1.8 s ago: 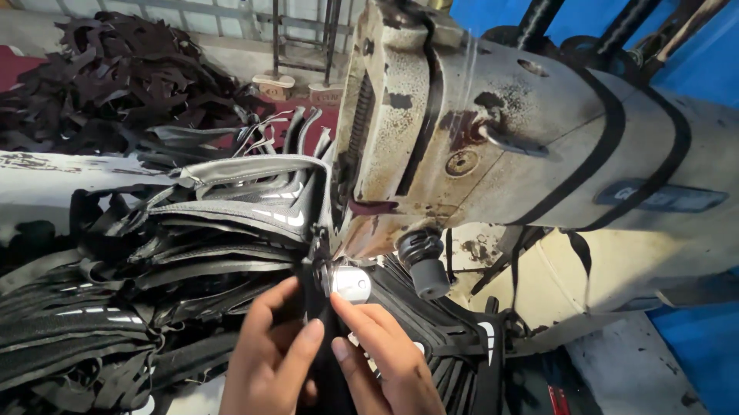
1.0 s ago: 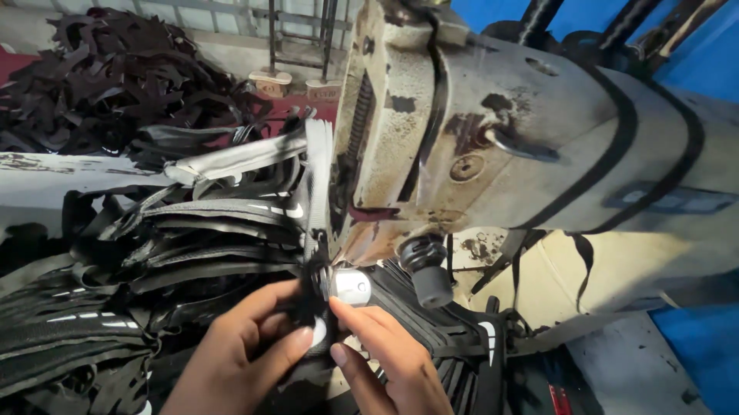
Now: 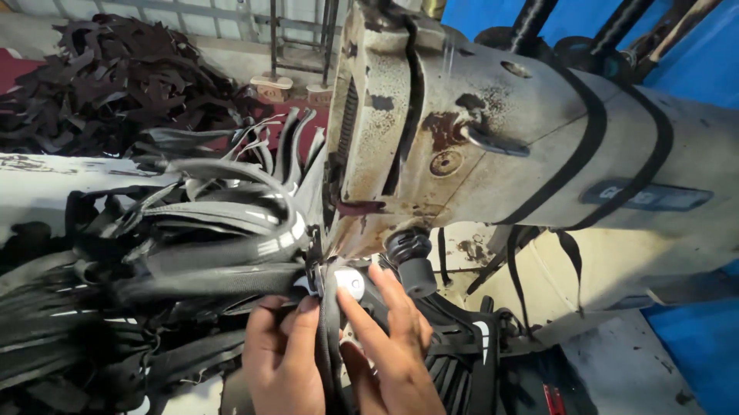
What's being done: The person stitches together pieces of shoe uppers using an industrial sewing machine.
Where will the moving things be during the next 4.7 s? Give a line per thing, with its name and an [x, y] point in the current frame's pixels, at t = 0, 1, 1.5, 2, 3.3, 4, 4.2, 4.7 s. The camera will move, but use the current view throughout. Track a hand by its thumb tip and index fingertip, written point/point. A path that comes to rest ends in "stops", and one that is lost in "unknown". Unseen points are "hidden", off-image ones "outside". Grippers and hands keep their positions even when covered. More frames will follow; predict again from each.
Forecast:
black V-shaped shoe strap with white logo: [300, 280] [291, 287] [297, 284] [297, 262] [290, 179] stops
black V-shaped shoe strap with white logo: hidden hidden [408, 350] [408, 350] [421, 340] [317, 366] [316, 374] [316, 408]
left hand: [308, 306]/[298, 297] [289, 309]/[300, 281] [305, 313]/[295, 294] [317, 407]/[302, 363] [357, 396]/[356, 380] [319, 362]/[294, 311] [314, 344]/[298, 284] [307, 335]/[293, 302]
right hand: [354, 349]/[349, 294] [595, 311]/[617, 303] [324, 360]/[332, 301] [331, 357]/[329, 305] [410, 347]/[412, 317] [337, 369]/[334, 323] [330, 355]/[326, 309] [328, 342]/[326, 298]

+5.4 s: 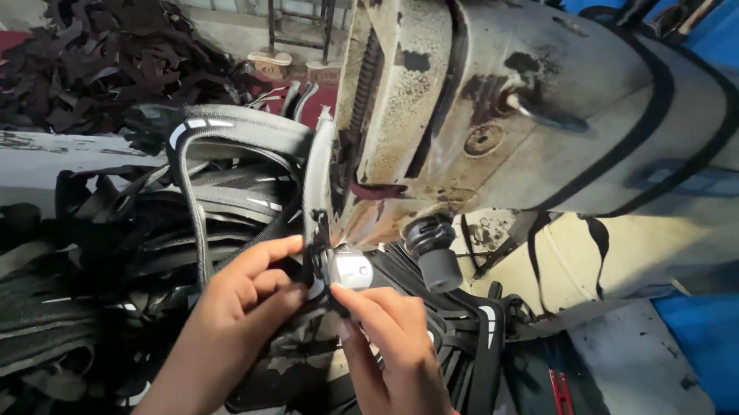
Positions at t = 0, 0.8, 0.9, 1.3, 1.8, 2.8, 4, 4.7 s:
black V-shaped shoe strap with white logo: [315, 288] [313, 272] [314, 270] [317, 275] [313, 287] [302, 244] [328, 152] [328, 152]
black V-shaped shoe strap with white logo: hidden hidden hidden [428, 344] [428, 344] [428, 344] [418, 313] [335, 353]
left hand: [299, 295]/[305, 250] [322, 293]/[304, 279] [320, 294]/[305, 283] [311, 285]/[323, 264] [302, 303]/[311, 282] unknown
right hand: [344, 331]/[339, 290] [357, 335]/[349, 275] [360, 337]/[351, 282] [660, 316]/[692, 295] [635, 296]/[677, 287] [339, 342]/[338, 291] [408, 317]/[406, 285] [356, 363]/[350, 315]

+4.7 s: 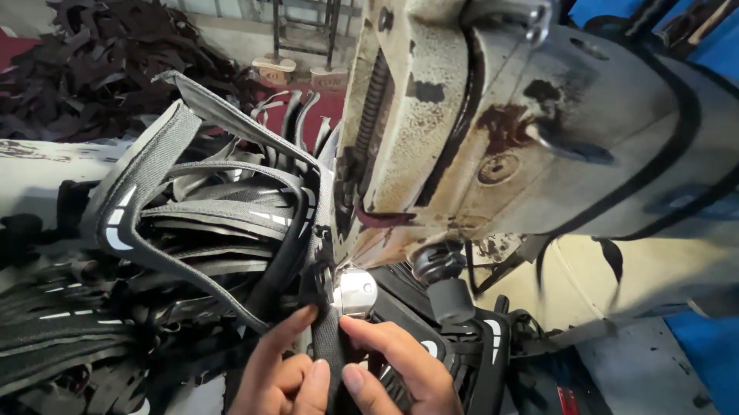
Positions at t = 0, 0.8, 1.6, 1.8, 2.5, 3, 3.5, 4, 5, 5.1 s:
black V-shaped shoe strap with white logo: [330, 363] [329, 372] [316, 292] [310, 292] [309, 279] [312, 292] [319, 305] [310, 282] [315, 219] [315, 216]
left hand: [317, 365]/[296, 321] [318, 369]/[317, 358] [298, 295]/[305, 260] [305, 311]/[311, 281] [312, 311]/[302, 293] [295, 312]/[304, 279] [305, 324]/[311, 301] [317, 306]/[316, 273] [318, 361]/[305, 330] [318, 356]/[301, 313]
right hand: [350, 374]/[345, 325] [342, 352]/[340, 299] [349, 343]/[341, 302] [357, 341]/[347, 293] [493, 352]/[493, 331] [625, 323]/[667, 312] [619, 324]/[669, 315] [476, 356]/[494, 333] [349, 353]/[343, 304] [348, 352]/[343, 303]

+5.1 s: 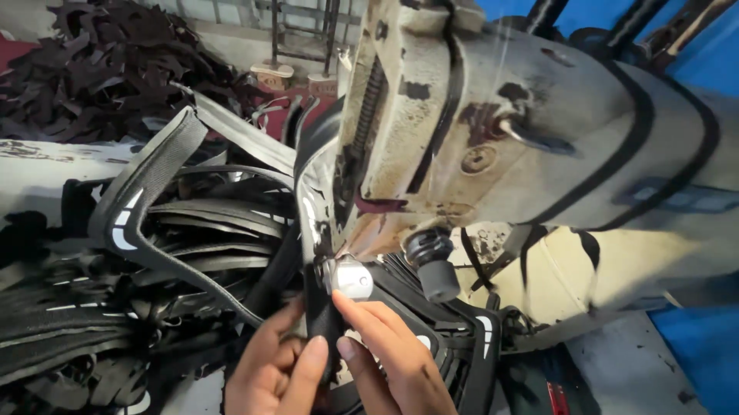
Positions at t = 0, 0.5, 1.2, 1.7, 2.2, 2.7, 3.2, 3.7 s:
black V-shaped shoe strap with white logo: [312, 213] [339, 193] stops
thick bundle of black shoe straps: [87, 316] [87, 316] [87, 316] [93, 293] [89, 303] [67, 302] [75, 307] [78, 304]
left hand: [315, 351]/[298, 309] [306, 312]/[299, 257] [279, 253]/[286, 208] [99, 246]/[87, 221] [96, 265]/[94, 205] [117, 294]/[108, 226] [86, 317]/[115, 233] [71, 315]/[106, 236]
right hand: [344, 343]/[339, 296] [343, 378]/[344, 344] [371, 390]/[363, 379] [371, 397]/[368, 388] [371, 405]/[365, 395] [370, 410]/[366, 399] stops

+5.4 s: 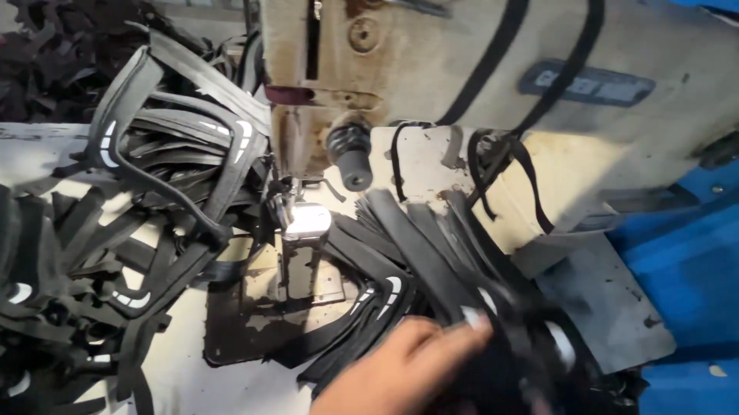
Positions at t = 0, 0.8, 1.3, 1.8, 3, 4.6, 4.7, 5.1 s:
thick bundle of black shoe straps: [491, 323] [404, 293] stops
small bundle of black shoe straps: [173, 277] [173, 277] [182, 296] [189, 318] [237, 373] [469, 323] [457, 292] [406, 296]
left hand: [463, 406]/[478, 333] [156, 335]/[144, 288] [190, 335]/[168, 322] [198, 351]/[181, 327] [244, 386]/[255, 337] [426, 396]/[438, 344] [430, 361]/[441, 282] [416, 351]/[394, 287]
right hand: [455, 392]/[443, 365] [420, 390]/[423, 386] [378, 378]/[384, 374] [372, 377]/[375, 371] outside/[275, 399] unknown

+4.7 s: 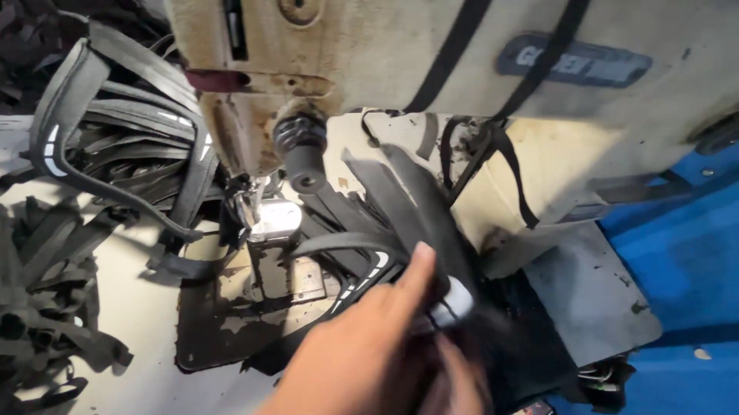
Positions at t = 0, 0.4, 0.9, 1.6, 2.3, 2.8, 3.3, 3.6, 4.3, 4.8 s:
thick bundle of black shoe straps: [375, 271] [375, 271] [412, 275] [400, 283] stops
small bundle of black shoe straps: [433, 282] [383, 285] [388, 263] [377, 266] [370, 266] stops
black V-shaped shoe strap with white logo: hidden hidden hidden hidden [438, 335] [310, 383] outside [276, 413] [290, 363] [273, 307]
left hand: [405, 355]/[417, 272] [390, 346]/[366, 281] [392, 307]/[397, 253] [361, 339]/[384, 266] [367, 357]/[387, 302] outside/[304, 377] outside/[264, 364] outside/[285, 363] [282, 378]/[278, 332] [267, 296]/[248, 252]
right hand: [397, 362]/[397, 309] [403, 378]/[424, 332] [387, 353]/[407, 316] [396, 353]/[407, 319] [523, 324]/[487, 285] outside/[349, 352] [356, 404]/[355, 410] outside/[311, 411] [309, 375]/[302, 317] [289, 310]/[290, 265]

